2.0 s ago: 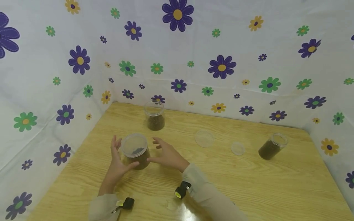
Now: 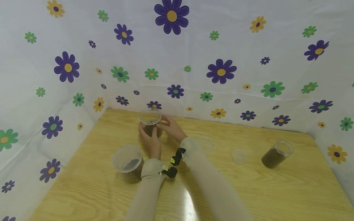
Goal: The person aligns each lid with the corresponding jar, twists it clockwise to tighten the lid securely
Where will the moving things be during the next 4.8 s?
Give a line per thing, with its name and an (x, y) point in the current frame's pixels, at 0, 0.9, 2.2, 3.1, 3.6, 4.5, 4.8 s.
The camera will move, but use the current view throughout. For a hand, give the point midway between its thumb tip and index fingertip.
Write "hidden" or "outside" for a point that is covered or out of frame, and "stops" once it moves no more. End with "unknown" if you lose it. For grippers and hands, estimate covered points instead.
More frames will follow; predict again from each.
clear plastic jar partly filled with dark contents: (151, 123) (166, 133) (175, 155) (176, 162) stops
left hand: (145, 123) (157, 131) (165, 156) (169, 160) stops
right hand: (154, 119) (167, 127) (178, 151) (183, 154) (190, 147) stops

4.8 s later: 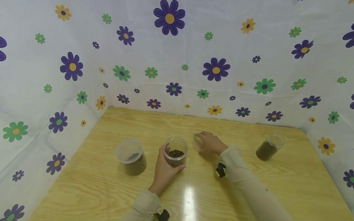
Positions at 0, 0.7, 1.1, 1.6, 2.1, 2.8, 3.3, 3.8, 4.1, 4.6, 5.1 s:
clear plastic jar partly filled with dark contents: (176, 153) (176, 154) (176, 153) (180, 153) (185, 155) (189, 156) (192, 157) stops
larger translucent round lid: (201, 142) (201, 144) (202, 145) (202, 146) (207, 147) (215, 147) (221, 145) (213, 145) (215, 146) (211, 147) (204, 152)
left hand: (172, 151) (171, 151) (171, 151) (174, 151) (178, 153) (181, 154) (185, 155) stops
right hand: (190, 141) (190, 145) (191, 145) (192, 145) (197, 144) (203, 143) (209, 140) (211, 148) (211, 147) (205, 143) (198, 146)

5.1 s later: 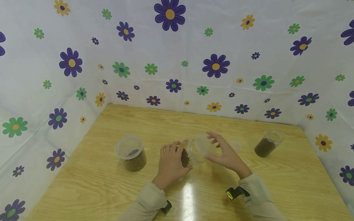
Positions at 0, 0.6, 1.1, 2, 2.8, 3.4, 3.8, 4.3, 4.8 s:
right hand: (199, 141) (194, 144) (195, 146) (197, 149) (196, 150) (196, 152) (195, 152) (194, 151) (193, 150)

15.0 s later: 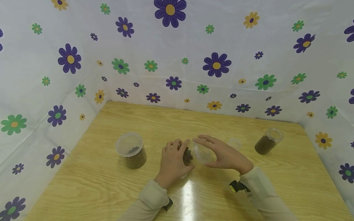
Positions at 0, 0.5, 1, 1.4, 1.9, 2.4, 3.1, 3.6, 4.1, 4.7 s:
right hand: (192, 150) (191, 149) (190, 149) (191, 152) (190, 152) (188, 150) (188, 144) (192, 149) (192, 149) (192, 145)

